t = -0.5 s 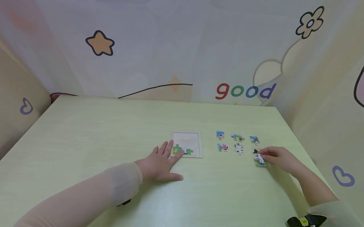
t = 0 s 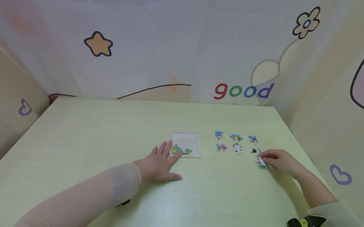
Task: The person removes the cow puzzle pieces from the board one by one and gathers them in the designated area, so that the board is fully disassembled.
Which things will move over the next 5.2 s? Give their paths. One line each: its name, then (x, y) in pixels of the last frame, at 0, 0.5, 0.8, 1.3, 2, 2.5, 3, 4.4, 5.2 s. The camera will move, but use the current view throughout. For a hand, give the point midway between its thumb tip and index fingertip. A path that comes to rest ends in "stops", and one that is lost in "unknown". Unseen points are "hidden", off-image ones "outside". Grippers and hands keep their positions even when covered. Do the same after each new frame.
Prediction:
green and white cow edge puzzle piece: (186, 151) (186, 151) (186, 151) (186, 151) (184, 151) (189, 150) (202, 151) (229, 156) (244, 161)
right hand: (257, 156) (240, 148) (221, 145) (199, 145) (190, 147) (194, 144) (206, 145) (232, 150) (244, 155)

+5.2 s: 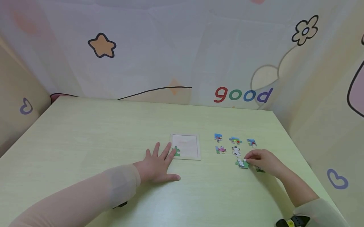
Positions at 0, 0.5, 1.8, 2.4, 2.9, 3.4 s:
green and yellow corner puzzle piece: (177, 152) (177, 152) (177, 151) (194, 153) (210, 154) (221, 159)
right hand: (242, 158) (221, 148) (182, 146) (198, 148) (213, 148) (222, 152)

